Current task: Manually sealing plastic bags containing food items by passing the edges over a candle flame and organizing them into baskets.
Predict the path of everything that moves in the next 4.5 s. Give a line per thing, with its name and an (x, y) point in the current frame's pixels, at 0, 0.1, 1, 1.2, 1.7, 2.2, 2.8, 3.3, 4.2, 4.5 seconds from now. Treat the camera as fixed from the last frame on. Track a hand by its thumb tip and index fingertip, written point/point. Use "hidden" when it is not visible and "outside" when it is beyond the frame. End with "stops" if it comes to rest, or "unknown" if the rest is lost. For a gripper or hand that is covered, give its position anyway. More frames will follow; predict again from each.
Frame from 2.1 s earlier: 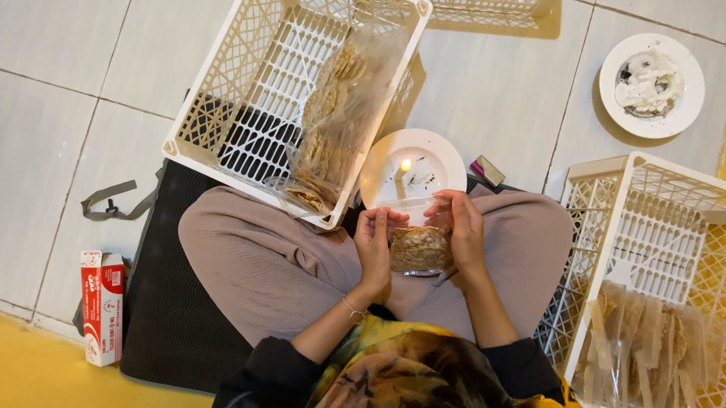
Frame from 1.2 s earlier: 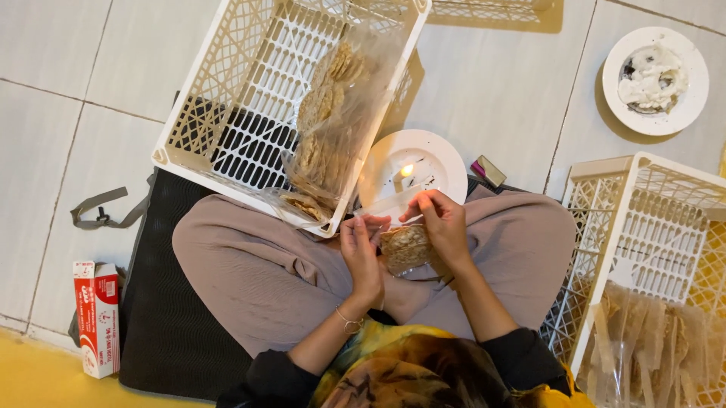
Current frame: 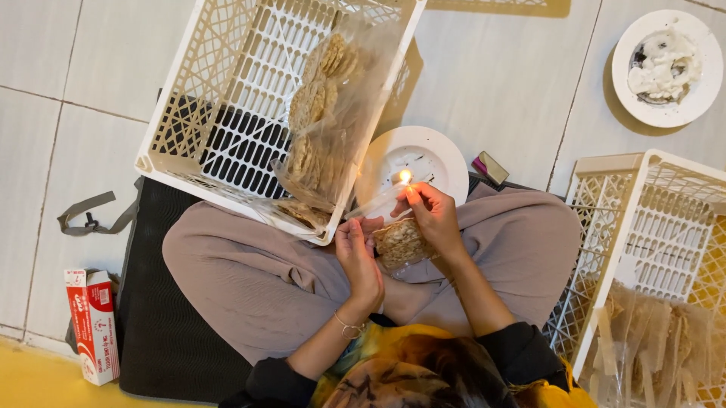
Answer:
clear plastic bag of crackers: (398, 235) (399, 235) (401, 233) (401, 232) (404, 230) (407, 242) (411, 246) (411, 244) (407, 236) (407, 233)
left hand: (352, 220)/(363, 218) (352, 220)/(363, 218) (355, 215)/(365, 215) (357, 215)/(365, 215) (361, 213)/(370, 214) (364, 219)/(373, 223) (370, 221)/(378, 224) (367, 221)/(376, 225) (356, 211)/(364, 214) (356, 209)/(365, 213)
right hand: (409, 188)/(401, 200) (408, 189)/(400, 201) (414, 185)/(406, 198) (415, 184)/(406, 197) (422, 186)/(410, 197) (430, 203)/(415, 208) (430, 204)/(425, 209) (433, 202)/(429, 199) (419, 192)/(407, 206) (418, 186)/(406, 200)

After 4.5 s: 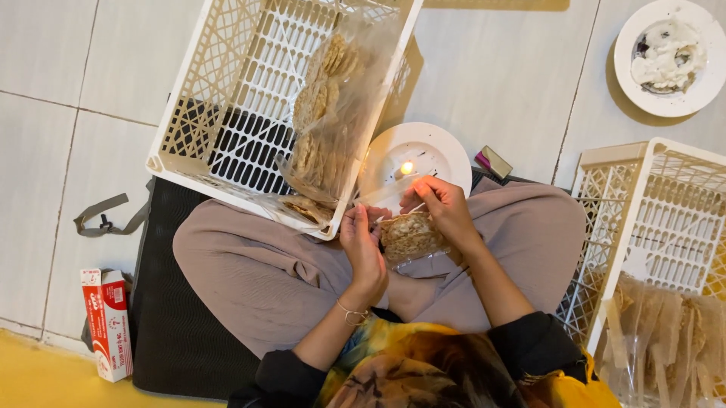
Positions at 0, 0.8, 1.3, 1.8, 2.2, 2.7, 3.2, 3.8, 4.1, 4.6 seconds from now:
clear plastic bag of crackers: (408, 229) (409, 225) (410, 226) (414, 230) (417, 233) (420, 237) (418, 235) (420, 239) (413, 232) (408, 225)
left hand: (358, 206)/(367, 210) (359, 204)/(368, 207) (361, 203)/(371, 206) (366, 205)/(375, 209) (369, 210)/(379, 215) (377, 212)/(385, 220) (390, 219)/(371, 204) (413, 209)/(406, 199) (403, 209)/(400, 210) (400, 211)/(397, 214)
right hand: (418, 183)/(408, 197) (419, 179)/(410, 194) (423, 177)/(414, 193) (430, 181)/(418, 196) (427, 186)/(420, 190) (430, 190)/(426, 196) (428, 191)/(425, 197) (417, 199)/(413, 203) (420, 201)/(409, 204) (420, 205)/(410, 211)

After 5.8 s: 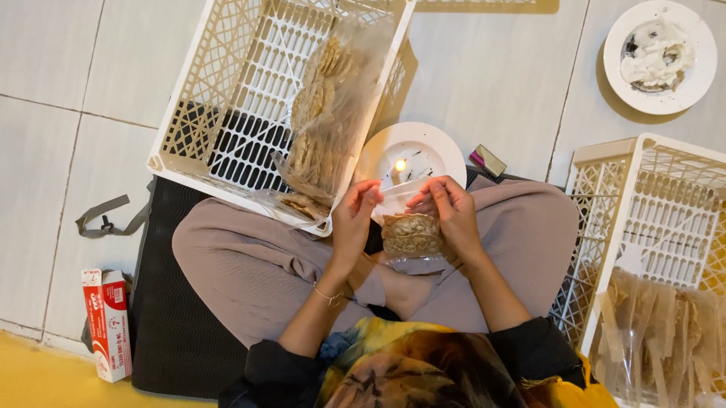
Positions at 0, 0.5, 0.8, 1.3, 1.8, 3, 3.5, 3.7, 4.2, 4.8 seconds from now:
left hand: (377, 191)/(379, 184) (365, 201)/(373, 201) (359, 201)/(368, 206) (351, 201)/(361, 208) (349, 204)/(358, 209) (359, 196)/(368, 200) (364, 199)/(373, 202) (365, 201)/(374, 204) (369, 202)/(378, 206) (372, 201)/(380, 207)
right hand: (436, 181)/(424, 192) (434, 178)/(422, 188) (427, 175)/(415, 188) (417, 173)/(407, 187) (414, 172)/(406, 185) (427, 167)/(416, 182) (435, 172)/(423, 184) (434, 174)/(422, 178) (422, 189)/(419, 189) (413, 196)/(412, 190)

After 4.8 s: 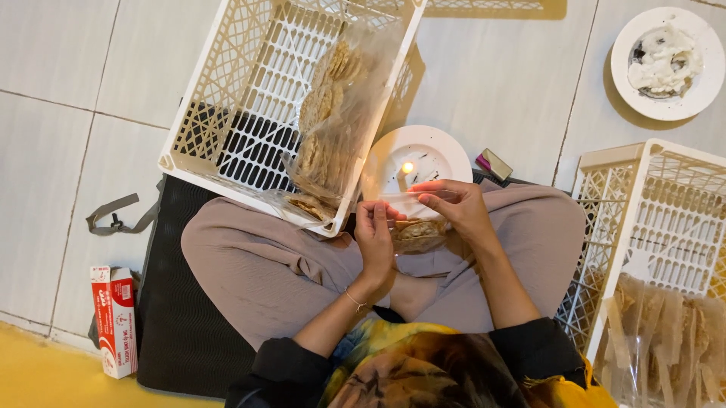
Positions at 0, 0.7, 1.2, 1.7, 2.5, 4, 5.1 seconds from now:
left hand: (379, 202)/(386, 208) (370, 201)/(378, 207) (369, 198)/(376, 204) (368, 195)/(372, 201) (367, 192)/(373, 200) (384, 202)/(388, 213) (390, 203)/(394, 214)
right hand: (419, 197)/(418, 191) (436, 189)/(418, 188) (438, 179)/(419, 197) (431, 173)/(414, 194) (431, 170)/(416, 192) (431, 191)/(427, 193) (423, 197)/(424, 196)

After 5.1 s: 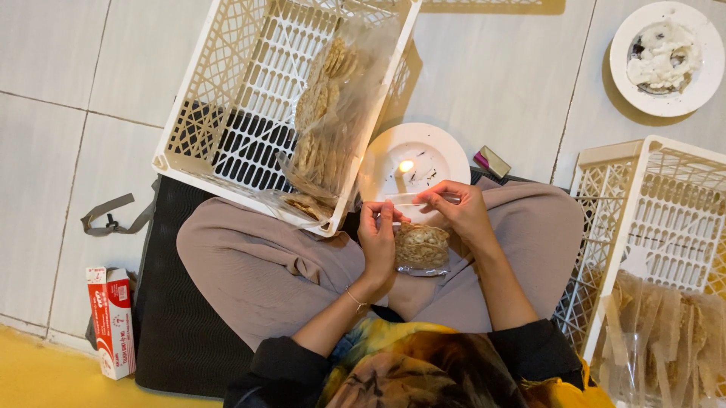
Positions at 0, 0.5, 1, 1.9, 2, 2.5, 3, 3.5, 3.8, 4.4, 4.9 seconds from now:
clear plastic bag of crackers: (420, 238) (414, 231) (409, 222) (410, 218) (411, 218) (414, 219) (417, 222) (424, 237) (426, 241) (428, 243) (414, 230)
left hand: (387, 201)/(391, 212) (376, 197)/(381, 207) (368, 186)/(375, 196) (371, 181)/(377, 190) (371, 181)/(377, 190) (376, 181)/(381, 189) (382, 182)/(387, 190) (393, 197)/(397, 207) (396, 199)/(400, 209) (404, 202)/(406, 212) (377, 190)/(383, 201)
right hand: (420, 194)/(421, 194) (438, 184)/(419, 201) (433, 172)/(414, 192) (435, 167)/(417, 187) (435, 167)/(417, 187) (442, 166)/(423, 187) (448, 170)/(429, 190) (429, 191)/(430, 190) (429, 196)/(429, 192) (429, 204)/(427, 199) (439, 188)/(425, 203)

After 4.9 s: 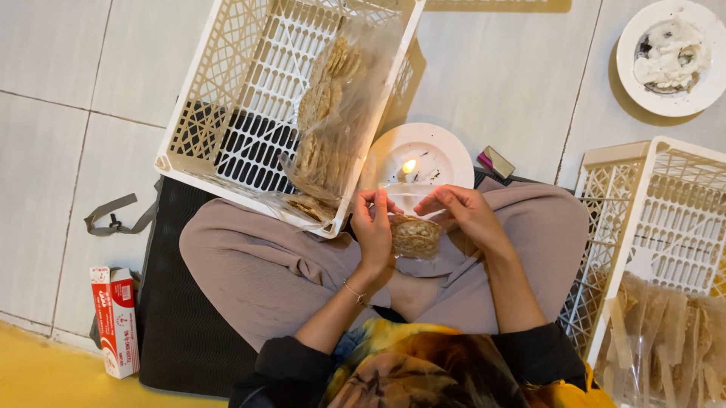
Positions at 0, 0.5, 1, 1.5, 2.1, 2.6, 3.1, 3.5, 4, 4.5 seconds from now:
clear plastic bag of crackers: (415, 230) (411, 224) (409, 219) (415, 220) (419, 220) (422, 222) (424, 238) (426, 246) stops
left hand: (378, 190)/(384, 201) (370, 185)/(377, 195) (369, 183)/(375, 192) (377, 182)/(383, 190) (384, 177)/(389, 186) (390, 178)/(395, 189) (397, 194)/(400, 205) (411, 202)/(411, 209) (415, 203)/(414, 208) (416, 203)/(416, 204)
right hand: (440, 188)/(426, 204) (434, 175)/(419, 197) (430, 171)/(417, 193) (440, 170)/(425, 191) (448, 169)/(432, 188) (456, 171)/(439, 189) (441, 200)/(437, 187) (437, 211)/(434, 205) (431, 214)/(426, 200) (426, 201)/(424, 199)

